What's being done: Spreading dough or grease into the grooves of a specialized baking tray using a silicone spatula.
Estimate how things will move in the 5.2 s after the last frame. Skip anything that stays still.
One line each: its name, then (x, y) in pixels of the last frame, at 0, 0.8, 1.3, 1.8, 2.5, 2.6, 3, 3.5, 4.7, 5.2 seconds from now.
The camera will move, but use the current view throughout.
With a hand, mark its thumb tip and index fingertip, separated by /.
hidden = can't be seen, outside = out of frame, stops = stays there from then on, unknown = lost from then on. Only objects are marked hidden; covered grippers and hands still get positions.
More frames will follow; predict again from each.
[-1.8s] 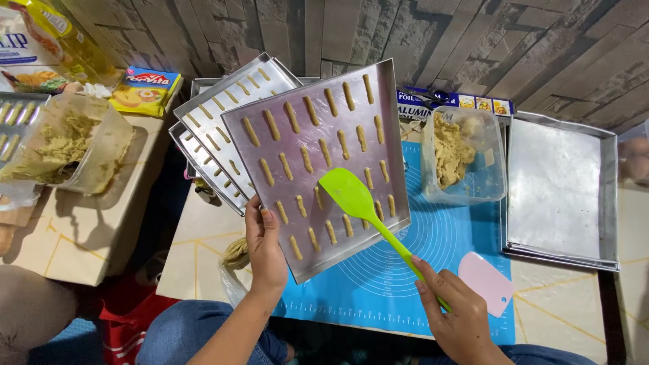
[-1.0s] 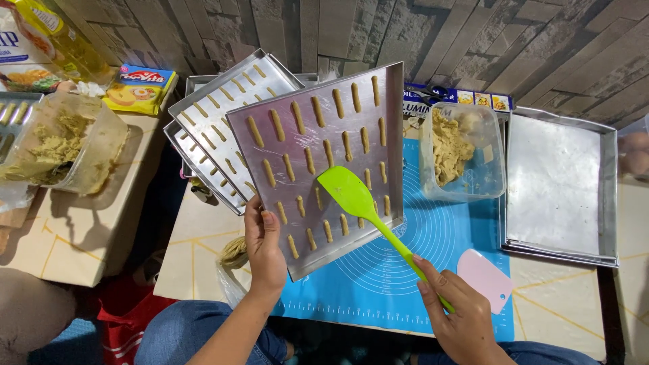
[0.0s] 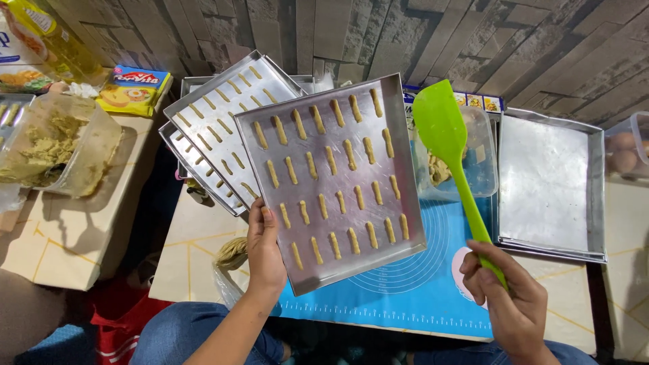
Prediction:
metal baking tray with dough sticks: (333, 180) (355, 202) (361, 206) (360, 205) (363, 206) (363, 206) (363, 206) (363, 206) (367, 209) (352, 195)
green silicone spatula: (462, 186) (463, 238) (470, 246) (477, 255) (473, 251) (474, 250) (471, 249) (471, 250) (433, 230) (381, 261)
left hand: (266, 214)/(262, 197) (285, 218)/(295, 209) (291, 228)/(298, 214) (292, 230)/(298, 213) (293, 231)/(302, 213) (293, 230)/(304, 214) (294, 230)/(304, 213) (295, 229)/(304, 212) (299, 231)/(308, 214) (294, 228)/(299, 208)
right hand: (483, 271)/(470, 245) (496, 286)/(499, 282) (515, 301)/(510, 293) (525, 308)/(522, 295) (522, 313)/(518, 290) (524, 311)/(516, 289) (516, 311)/(513, 287) (512, 311)/(507, 286) (468, 294)/(466, 282) (431, 357)/(417, 319)

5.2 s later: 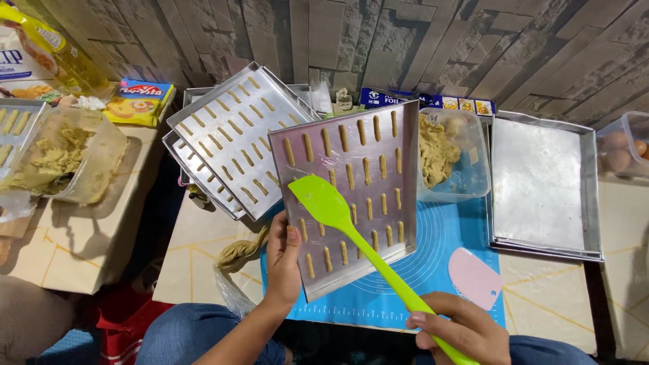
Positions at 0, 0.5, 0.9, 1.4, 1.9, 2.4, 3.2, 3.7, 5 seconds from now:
metal baking tray with dough sticks: (348, 197) (349, 197) (350, 198) (350, 199) (337, 191) (314, 179) stops
green silicone spatula: (375, 260) (375, 260) (372, 257) (372, 256) (456, 220) (411, 214) (373, 233) (339, 247) (337, 246)
left hand: (292, 230)/(297, 210) (298, 235)/(302, 216) (300, 238)/(303, 216) (300, 237)/(303, 215) (278, 219)/(269, 212) (266, 205)/(259, 195) (267, 206)/(275, 193) (273, 209)/(280, 201) (274, 209)/(282, 202)
right hand: (424, 352)/(409, 315) (403, 332)/(402, 309) (398, 329)/(400, 306) (396, 328)/(399, 304) (513, 287)/(506, 266) (482, 267)/(457, 260) (394, 295)/(395, 263) (367, 303)/(367, 269) (364, 302)/(363, 270)

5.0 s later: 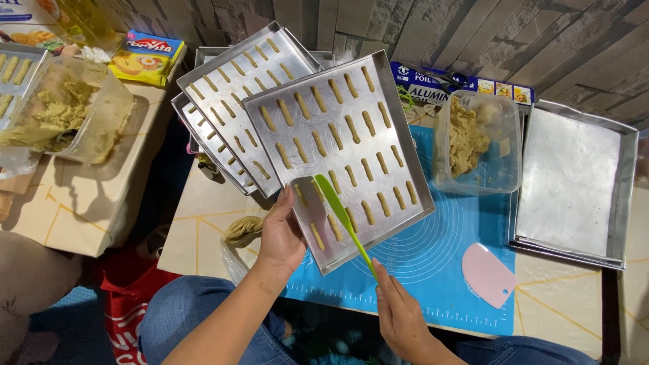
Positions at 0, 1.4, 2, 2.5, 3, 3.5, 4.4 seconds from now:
metal baking tray with dough sticks: (337, 159) (336, 161) (337, 161) (331, 154) (322, 146) stops
left hand: (289, 189)/(298, 183) (291, 190)/(298, 182) (291, 190)/(295, 186) (281, 186)/(289, 183) (274, 183)/(280, 178) stops

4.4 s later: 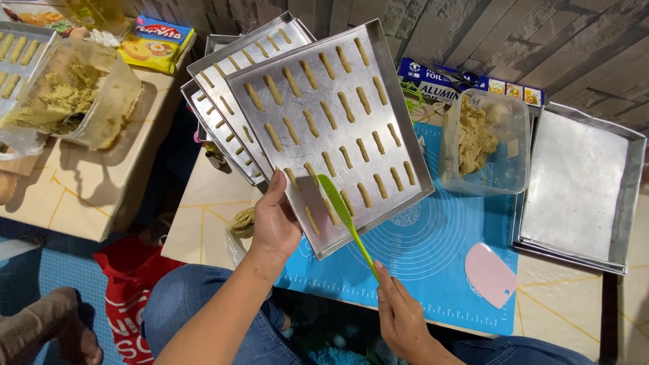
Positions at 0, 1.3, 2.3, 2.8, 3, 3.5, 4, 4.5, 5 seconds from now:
metal baking tray with dough sticks: (331, 136) (327, 133) (318, 114) (319, 116) (323, 120) (337, 135) (351, 145) (355, 151) (354, 151)
green silicone spatula: (353, 232) (359, 234) (372, 235) (378, 231) (401, 221) (374, 224) (351, 231) stops
left hand: (281, 174)/(285, 167) (276, 171)/(287, 163) (292, 181)/(293, 159) (286, 178)/(290, 159) (282, 174)/(281, 174) (282, 174)/(292, 162) (294, 180)/(303, 170) (299, 183)/(309, 171) (298, 182)/(309, 170)
right hand: (378, 293)/(380, 263) (390, 290)/(389, 264) (405, 290)/(405, 262) (412, 288)/(411, 256) (431, 279)/(429, 249) (400, 286)/(401, 256) (383, 293)/(383, 263) stops

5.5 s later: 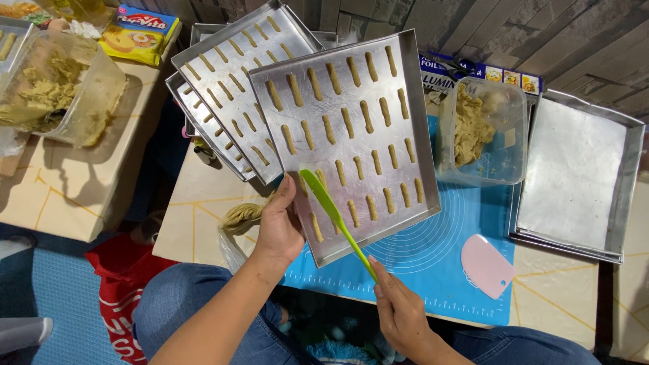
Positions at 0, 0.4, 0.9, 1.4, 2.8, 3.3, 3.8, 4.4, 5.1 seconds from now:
metal baking tray with dough sticks: (348, 144) (348, 144) (349, 146) (345, 144) (323, 128) (322, 126) (323, 128) (331, 130) (325, 126)
green silicone spatula: (342, 226) (340, 227) (343, 225) (339, 228) (336, 235) (334, 236) (341, 234) (412, 197) (389, 201)
left hand: (291, 178)/(302, 166) (290, 178)/(301, 168) (291, 178)/(302, 166) (287, 175)/(304, 167) (268, 168)/(286, 158) (267, 167)/(284, 153) stops
right hand: (375, 288)/(375, 259) (373, 289)/(374, 261) (373, 288)/(375, 259) (370, 289)/(371, 261) (371, 294)/(369, 265) (370, 293)/(368, 264) (376, 293)/(375, 267) (428, 254)/(443, 229) (411, 255)/(414, 235)

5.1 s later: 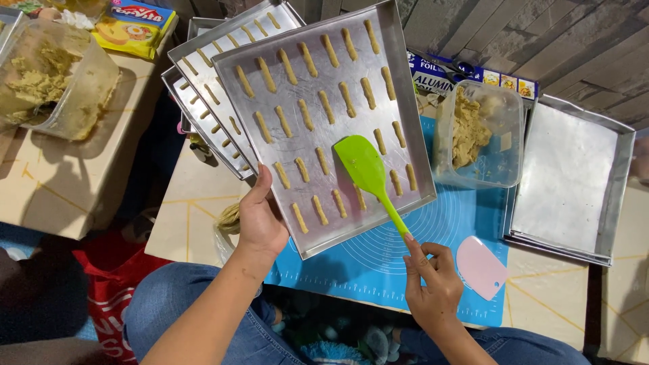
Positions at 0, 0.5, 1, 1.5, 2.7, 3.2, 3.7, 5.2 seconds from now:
metal baking tray with dough sticks: (324, 126) (324, 124) (320, 122) (325, 125) (341, 135) (348, 137) (331, 128) (309, 82)
green silicone spatula: (386, 202) (388, 201) (392, 204) (380, 207) (370, 216) (369, 218) (388, 216) (586, 210)
left hand: (264, 167)/(281, 153) (262, 167)/(278, 153) (258, 165)/(275, 153) (264, 166)/(279, 157) (283, 179)/(290, 178) (292, 187)/(301, 170) (274, 175)/(285, 158) (245, 108)/(247, 96)
right hand: (407, 256)/(411, 236) (407, 257)/(412, 238) (420, 264)/(424, 241) (403, 265)/(407, 241) (401, 276)/(404, 255) (401, 280)/(405, 255) (415, 278)/(422, 252) (636, 273)/(641, 257)

